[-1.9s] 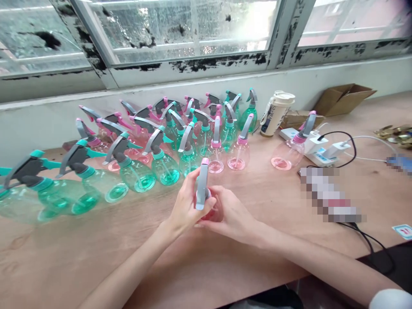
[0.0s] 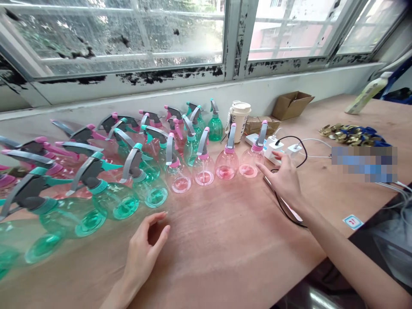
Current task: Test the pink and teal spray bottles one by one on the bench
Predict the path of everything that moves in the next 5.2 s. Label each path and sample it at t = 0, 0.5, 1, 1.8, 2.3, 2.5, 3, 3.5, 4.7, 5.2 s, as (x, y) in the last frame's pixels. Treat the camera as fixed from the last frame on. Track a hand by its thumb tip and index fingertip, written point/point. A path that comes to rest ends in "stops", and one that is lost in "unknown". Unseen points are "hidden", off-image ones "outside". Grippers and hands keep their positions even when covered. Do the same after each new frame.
pale pink spray bottle: (253, 158) (256, 170) (171, 239) (127, 266) (127, 265) (131, 262) stops
left hand: (167, 226)/(163, 217) (167, 226)/(164, 218) (186, 248)/(174, 204) (145, 240)/(155, 216) (148, 234)/(153, 229) (148, 233)/(153, 219) (149, 234)/(153, 215) stops
right hand: (257, 164)/(270, 151) (246, 174)/(260, 162) (172, 262)/(177, 227) (189, 220)/(185, 207) (192, 220)/(187, 208) stops

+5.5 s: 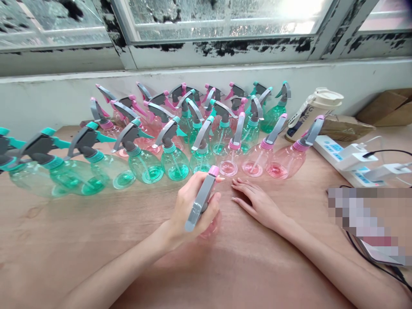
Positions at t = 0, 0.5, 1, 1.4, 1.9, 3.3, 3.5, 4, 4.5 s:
pale pink spray bottle: (207, 213) (208, 214) (207, 215) (208, 214) (210, 215) (209, 216) (208, 219) (207, 225) (250, 230)
left hand: (217, 195)/(221, 183) (217, 195)/(220, 180) (216, 196)/(218, 185) (216, 197)/(220, 181) (217, 195)/(221, 187) (217, 195)/(220, 182) (219, 195)/(219, 193) (222, 197)/(220, 180) (235, 212)/(227, 175)
right hand: (235, 200)/(230, 187) (235, 200)/(230, 187) (235, 200)/(231, 188) (235, 200)/(231, 188) (235, 199)/(230, 187) (235, 200)/(229, 188) (235, 200)/(230, 188) (229, 217)/(226, 192) (209, 240)/(212, 204)

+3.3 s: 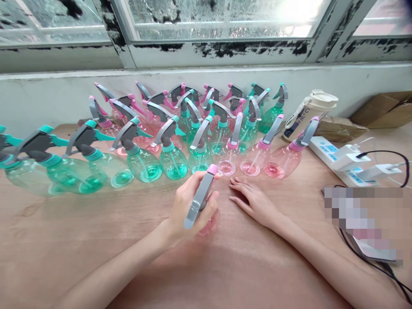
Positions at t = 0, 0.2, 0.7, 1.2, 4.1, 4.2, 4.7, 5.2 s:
pale pink spray bottle: (205, 210) (205, 211) (207, 208) (214, 209) hidden hidden (316, 163) (316, 163)
pale teal spray bottle: (27, 173) (27, 173) (27, 173) hidden (9, 251) (29, 265) (177, 237) (199, 216)
left hand: (215, 193)/(218, 180) (216, 193)/(216, 191) (219, 195)/(218, 178) (232, 210)/(224, 173) (26, 246)/(3, 242) (56, 256)/(40, 248) (206, 245)/(189, 213) (215, 200)/(223, 180)
right hand: (233, 199)/(227, 187) (233, 199)/(228, 187) (227, 216)/(224, 191) (206, 238)/(210, 202) (176, 257)/(168, 246) (169, 256)/(161, 238) (188, 264)/(188, 212) (200, 243)/(197, 194)

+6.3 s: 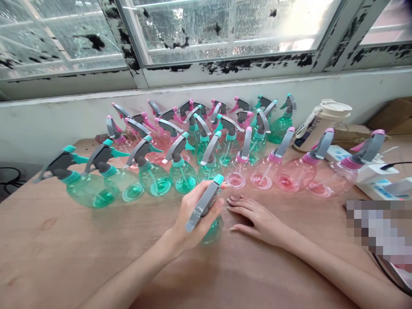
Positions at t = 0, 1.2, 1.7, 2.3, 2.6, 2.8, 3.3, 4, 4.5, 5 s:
left hand: (223, 200)/(224, 193) (221, 198)/(222, 194) (221, 197)/(222, 191) (221, 199)/(221, 195) (220, 199)/(220, 192) (220, 198)/(221, 185) (218, 198)/(220, 189) (220, 200)/(220, 186) (221, 199)/(222, 185) (224, 197)/(224, 189)

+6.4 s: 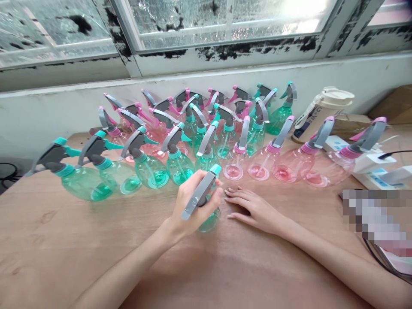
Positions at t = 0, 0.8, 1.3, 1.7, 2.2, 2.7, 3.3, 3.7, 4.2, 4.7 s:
pale teal spray bottle: (206, 206) (172, 225) (16, 248) (47, 200) (44, 190) stops
teal spray bottle: (80, 179) (80, 179) (80, 179) (80, 179) (80, 179) (80, 179) (82, 202) (113, 242) (186, 231) (186, 227)
left hand: (219, 189)/(219, 185) (179, 217)/(180, 206) (16, 230)/(19, 225) (39, 184)/(47, 184) (36, 194)/(35, 185) (22, 205)/(17, 199) (89, 188)/(73, 191) (115, 231)/(103, 226) (201, 228)/(186, 194) (205, 238)/(210, 192)
right hand: (232, 217)/(224, 200) (233, 217)/(226, 202) (236, 220)/(231, 204) (241, 218)/(235, 202) (242, 218)/(236, 203) (236, 220)/(231, 204) (230, 219)/(225, 206) (229, 217)/(223, 206) stops

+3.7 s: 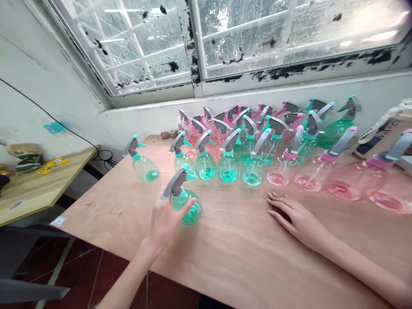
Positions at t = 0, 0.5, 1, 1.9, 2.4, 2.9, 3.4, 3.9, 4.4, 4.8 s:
teal spray bottle: (185, 203) (241, 206) (246, 200) (244, 197) stops
left hand: (189, 194)/(179, 190) (256, 206)/(243, 178) (263, 208)/(266, 178) (258, 185)/(258, 186) (253, 185)/(261, 175) (256, 186)/(264, 175) (259, 184)/(258, 184) (255, 186)/(261, 170) (256, 186)/(262, 170) (255, 189)/(266, 179)

